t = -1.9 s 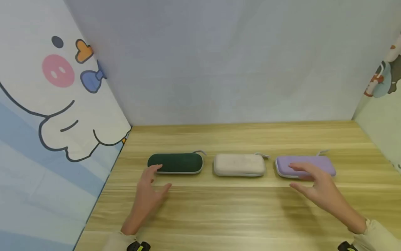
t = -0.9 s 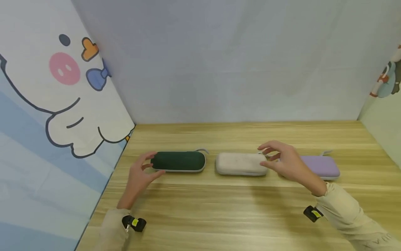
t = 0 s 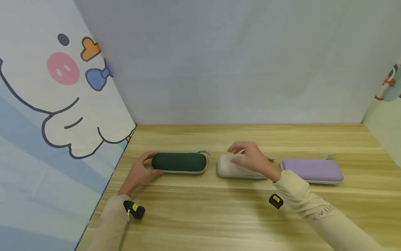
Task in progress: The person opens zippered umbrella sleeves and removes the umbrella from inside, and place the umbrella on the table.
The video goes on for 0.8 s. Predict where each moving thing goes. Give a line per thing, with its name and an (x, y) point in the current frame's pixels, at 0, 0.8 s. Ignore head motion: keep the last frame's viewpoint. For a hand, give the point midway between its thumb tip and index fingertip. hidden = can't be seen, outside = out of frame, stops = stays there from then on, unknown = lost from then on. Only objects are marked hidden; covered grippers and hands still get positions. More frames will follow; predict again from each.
right hand: (225, 154) (202, 154)

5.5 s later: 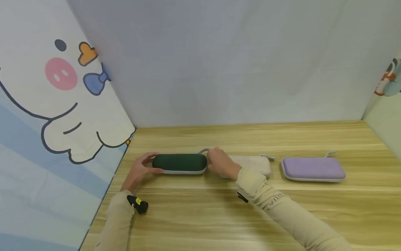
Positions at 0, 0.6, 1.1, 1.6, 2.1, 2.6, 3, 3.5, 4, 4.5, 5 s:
right hand: (211, 161) (210, 162) (209, 166) (207, 168) (204, 168) (204, 168) (201, 169) (196, 171) (195, 171) (194, 172) (191, 172)

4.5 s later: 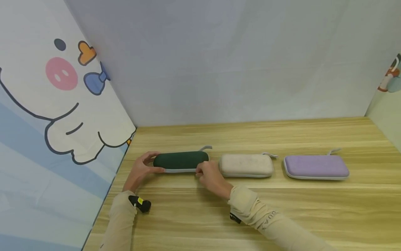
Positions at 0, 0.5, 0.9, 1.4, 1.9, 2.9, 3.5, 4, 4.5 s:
right hand: (196, 171) (193, 171) (191, 172) (188, 171) (186, 171) (181, 171) (178, 171) stops

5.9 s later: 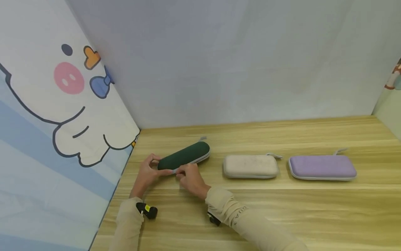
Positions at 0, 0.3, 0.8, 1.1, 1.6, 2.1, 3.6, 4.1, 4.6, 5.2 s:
left hand: (167, 163) (168, 164) (171, 164) (172, 165) (174, 163) (176, 162) (177, 163) (178, 163) (179, 161) (179, 159)
right hand: (176, 171) (179, 171) (182, 170) (182, 170) (183, 171) (185, 172) (189, 171) (189, 171) (194, 172) (189, 177)

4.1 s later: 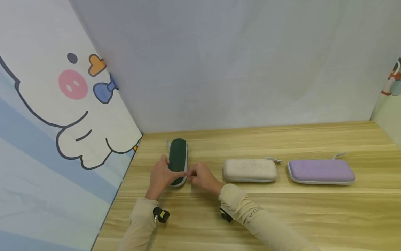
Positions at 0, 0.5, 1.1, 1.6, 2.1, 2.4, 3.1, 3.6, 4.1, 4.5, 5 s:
right hand: (188, 175) (192, 176) (188, 181) (186, 181) (185, 183) (187, 182) (194, 177) (197, 176) stops

